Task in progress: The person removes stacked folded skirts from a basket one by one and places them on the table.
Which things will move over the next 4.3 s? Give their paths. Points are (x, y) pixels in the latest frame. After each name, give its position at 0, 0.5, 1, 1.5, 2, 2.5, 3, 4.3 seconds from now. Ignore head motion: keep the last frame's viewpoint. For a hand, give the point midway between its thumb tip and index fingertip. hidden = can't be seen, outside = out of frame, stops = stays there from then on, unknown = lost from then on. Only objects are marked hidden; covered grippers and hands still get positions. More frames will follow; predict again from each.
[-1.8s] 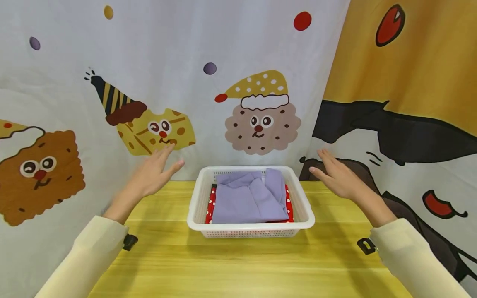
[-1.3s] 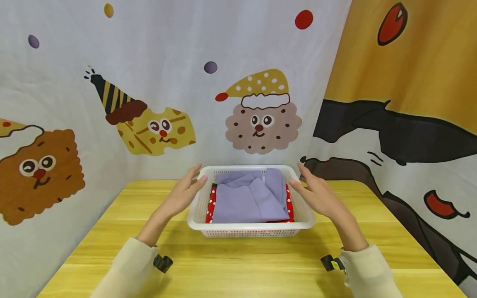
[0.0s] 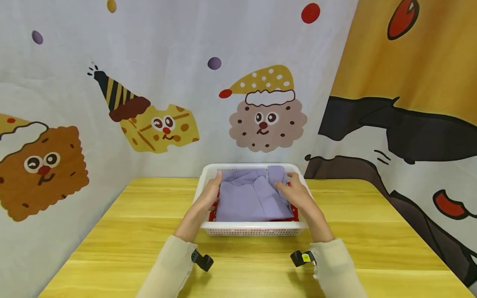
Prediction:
folded lavender skirt: (253, 197) (252, 197) (252, 198) (253, 199) (253, 198) (251, 192) (247, 186) (199, 192)
left hand: (221, 176) (224, 179) (230, 186) (232, 197) (231, 192) (229, 182) (224, 176) (177, 182)
right hand: (283, 179) (273, 187) (272, 192) (271, 196) (271, 190) (273, 181) (271, 174) (228, 181)

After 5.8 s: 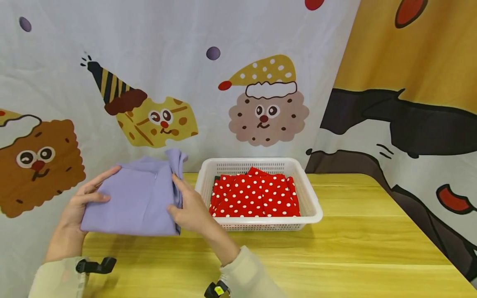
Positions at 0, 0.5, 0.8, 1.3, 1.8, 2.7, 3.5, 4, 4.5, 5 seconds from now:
folded lavender skirt: (136, 198) (129, 207) (129, 212) (138, 219) (144, 216) (151, 207) stops
left hand: (115, 182) (110, 190) (112, 195) (122, 202) (128, 203) (133, 202) (126, 202) (124, 196) (137, 177) (194, 166)
right hand: (170, 189) (161, 200) (162, 208) (169, 216) (174, 216) (175, 223) (175, 221) (168, 221) (169, 193) (256, 161)

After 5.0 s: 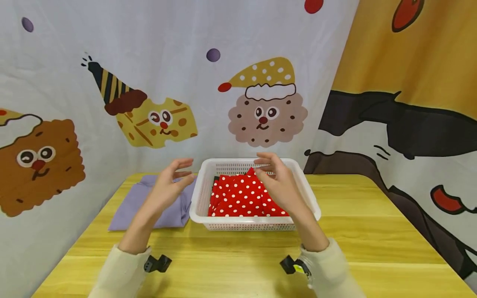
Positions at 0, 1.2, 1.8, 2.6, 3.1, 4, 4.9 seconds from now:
folded red polka-dot skirt: (252, 196) (254, 196) (254, 196) (254, 198) (254, 189) (254, 186) (251, 183)
left hand: (194, 168) (228, 184) (222, 178) (236, 190) (230, 179) (230, 177) (228, 175)
right hand: (256, 163) (283, 180) (281, 186) (279, 191) (281, 175) (283, 171) (281, 177)

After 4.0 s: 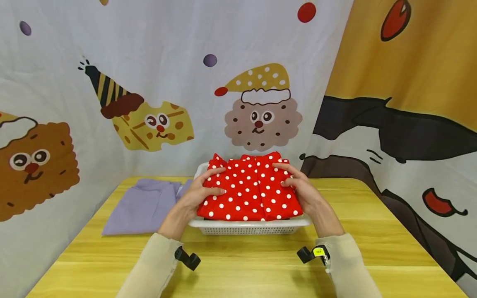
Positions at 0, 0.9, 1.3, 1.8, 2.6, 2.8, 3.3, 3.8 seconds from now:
right hand: (278, 173) (277, 179) (277, 180) (278, 175) (281, 173) (282, 172) (285, 169) (287, 169)

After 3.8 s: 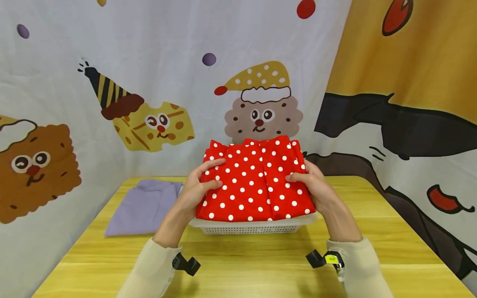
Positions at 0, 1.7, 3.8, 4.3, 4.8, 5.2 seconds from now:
folded red polka-dot skirt: (255, 180) (340, 181) (354, 212) (347, 204) (352, 203) (352, 203)
left hand: (224, 171) (301, 185) (334, 221) (333, 222) (350, 228) (355, 208)
right hand: (288, 167) (377, 162) (389, 220) unknown

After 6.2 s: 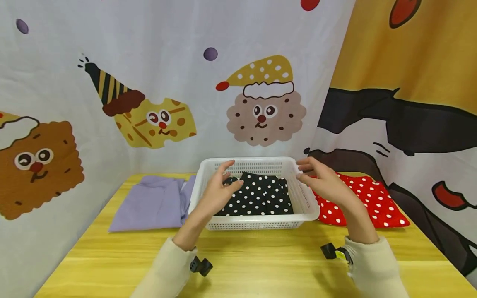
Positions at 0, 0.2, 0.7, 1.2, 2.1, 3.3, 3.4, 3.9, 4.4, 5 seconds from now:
folded black polka-dot skirt: (253, 196) (253, 196) (251, 196) (252, 195) (256, 195) (255, 186) (256, 184) (257, 185) (254, 195) (255, 205)
left hand: (240, 171) (230, 174) (226, 181) (229, 187) (233, 193) (234, 184) (234, 181) (232, 178) (227, 187) (225, 194)
right hand: (299, 170) (289, 173) (279, 186) (275, 195) (278, 194) (283, 174) (284, 172) (285, 174) (284, 181) (286, 186)

